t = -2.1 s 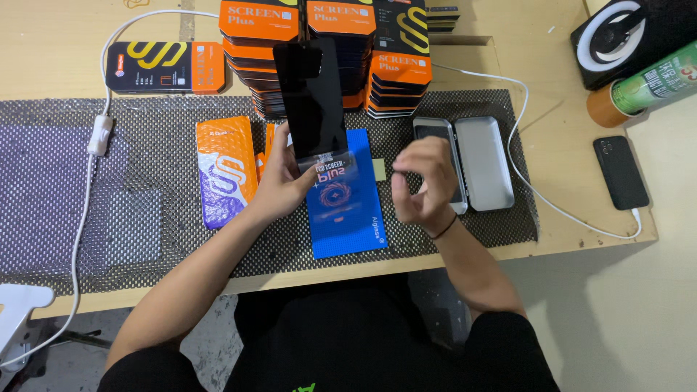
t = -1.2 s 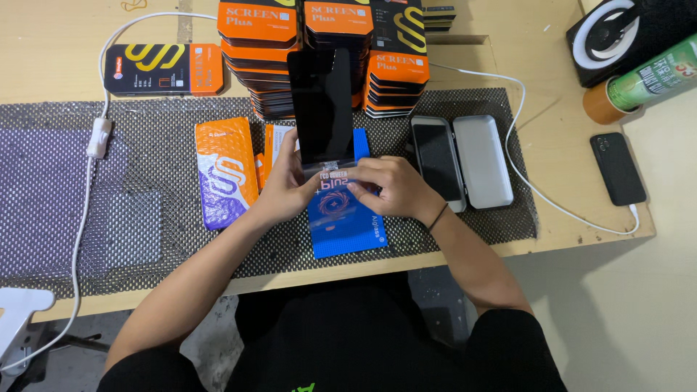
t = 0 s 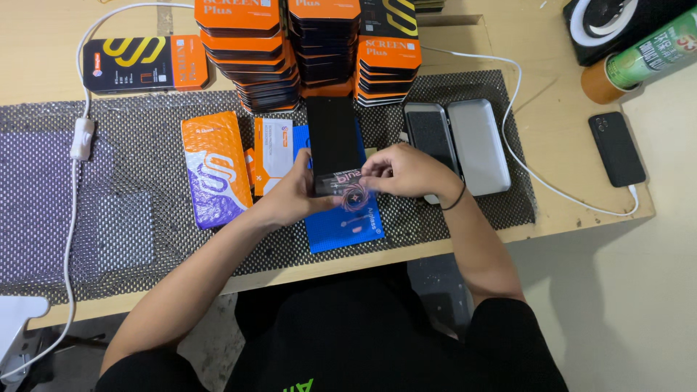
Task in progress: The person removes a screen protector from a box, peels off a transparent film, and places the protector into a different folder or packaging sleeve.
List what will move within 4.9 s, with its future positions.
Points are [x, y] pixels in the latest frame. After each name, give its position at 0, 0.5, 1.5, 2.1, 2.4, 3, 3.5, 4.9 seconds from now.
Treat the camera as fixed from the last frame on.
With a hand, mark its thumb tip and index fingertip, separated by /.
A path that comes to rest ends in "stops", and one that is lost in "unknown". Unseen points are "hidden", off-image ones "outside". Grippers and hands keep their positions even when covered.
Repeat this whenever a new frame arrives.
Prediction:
black screen protector with printed film: [333, 146] [337, 177] [330, 182] stops
black squeegee with white edge: hidden hidden hidden [405, 122] [393, 120] [359, 160] [363, 176] [347, 208]
left hand: [342, 204]/[330, 165] [336, 202]/[328, 192] [316, 169]/[301, 185] [310, 158]/[293, 174] [303, 153]/[290, 165] [322, 148]/[321, 122] [325, 146]/[322, 129] [326, 138]/[323, 129]
right hand: [362, 185]/[362, 181] [362, 198]/[367, 198] [414, 152]/[407, 128] [401, 139]/[408, 136] [393, 135]/[394, 135] [365, 171]/[364, 141] [375, 179]/[368, 168] [364, 200]/[350, 208]

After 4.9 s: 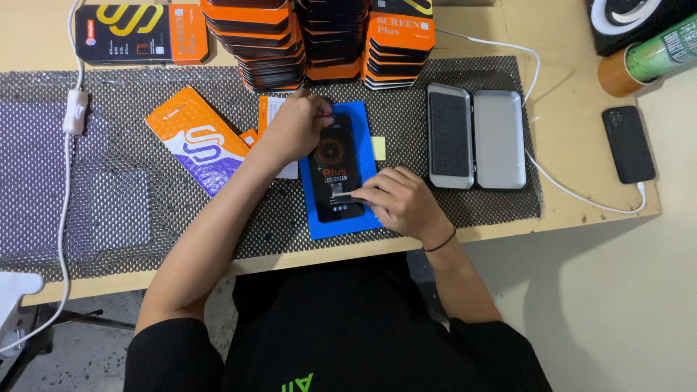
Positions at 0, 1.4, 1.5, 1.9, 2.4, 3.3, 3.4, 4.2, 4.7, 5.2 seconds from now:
black squeegee with white edge: [351, 196] [346, 215] [346, 217] [346, 218] [344, 218] [332, 207] [330, 201] [321, 175] [315, 153] [313, 131]
left hand: [331, 122]/[328, 113] [328, 114]/[322, 109] [327, 115]/[322, 110] [325, 121]/[325, 110] [321, 116]/[320, 110] [326, 114]/[321, 111] [326, 113]/[322, 110] [324, 110]/[323, 112] [313, 112]/[317, 98] [311, 96]/[310, 99]
right hand: [369, 188]/[354, 196] [365, 206]/[351, 215] [364, 207]/[351, 216] [364, 209]/[353, 219] [365, 207]/[349, 218] [353, 199]/[339, 207] [351, 194]/[338, 200] [340, 170]/[326, 170] [335, 150]/[320, 150] [333, 130]/[325, 132]

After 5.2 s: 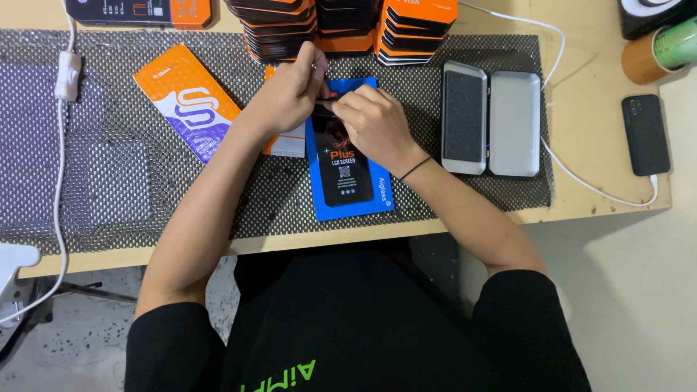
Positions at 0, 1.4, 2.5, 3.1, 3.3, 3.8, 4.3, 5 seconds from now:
black screen protector with printed film: [343, 150] [350, 143] [363, 93] [387, 89] [382, 91] [396, 82] [473, 33] [441, 43]
orange and purple packaging sleeve: [190, 103] [190, 103] [190, 103] [203, 108] [204, 109] [249, 81] [338, 94] [329, 98]
black squeegee with white edge: [326, 107] [428, 103] stops
left hand: [322, 69]/[321, 73] [337, 87]/[327, 70] [346, 89]/[353, 86] [199, 48]/[156, 79] [220, 56]/[151, 83] [264, 49]/[209, 19] [363, 129]/[349, 53] [372, 121]/[342, 43]
right hand: [344, 107]/[335, 109] [361, 128]/[358, 122] [394, 85]/[380, 69] [406, 74]/[393, 54] [401, 78]/[388, 58] [418, 71]/[456, 17] [492, 47]/[548, 28] [459, 60]/[518, 33]

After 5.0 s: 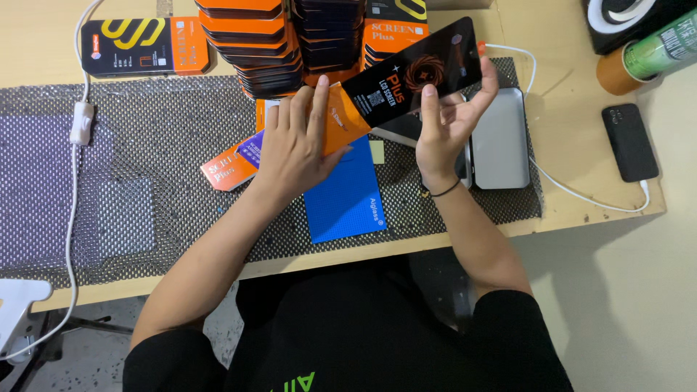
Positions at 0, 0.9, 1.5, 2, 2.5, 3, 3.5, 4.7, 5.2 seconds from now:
orange and purple packaging sleeve: [307, 131] [300, 125] [258, 153] [259, 157] [266, 154] [282, 150] [306, 128] [284, 121] [293, 125]
white and orange accessories packet: [276, 140] [276, 140] [276, 140] [276, 140] [286, 170] [337, 133] [429, 80] [397, 92] [373, 109]
left hand: [357, 146]/[322, 80] [344, 136]/[317, 68] [301, 153]/[268, 92] [300, 152]/[255, 116] [307, 161]/[285, 117] [311, 192]/[325, 107] [347, 169]/[325, 71] [333, 139]/[314, 64] [340, 137]/[322, 70]
right hand: [430, 88]/[480, 61] [351, 135]/[355, 110] [310, 174]/[308, 162] [312, 183]/[312, 167] [327, 157]/[323, 129] [345, 137]/[345, 127] [440, 83]/[445, 83] [413, 96]/[409, 106] [374, 109]/[381, 110]

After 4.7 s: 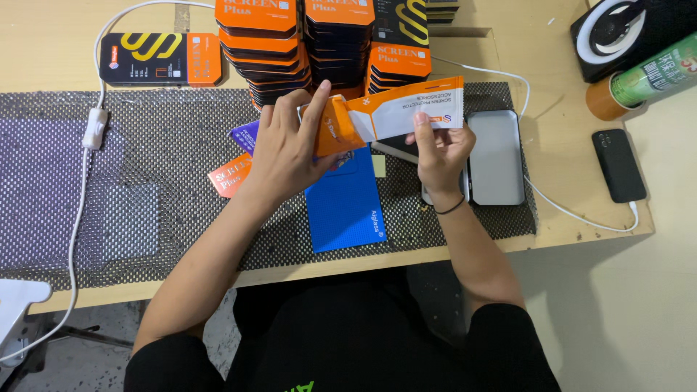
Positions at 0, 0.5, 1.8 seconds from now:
orange and purple packaging sleeve: [300, 132] [308, 135] [355, 142]
white and orange accessories packet: [407, 109] [385, 123] hidden
left hand: [341, 151]/[329, 81] [348, 150]/[336, 86] [349, 143]/[335, 99]
right hand: [418, 114]/[415, 123] [382, 124]/[389, 125] [388, 132]/[388, 114]

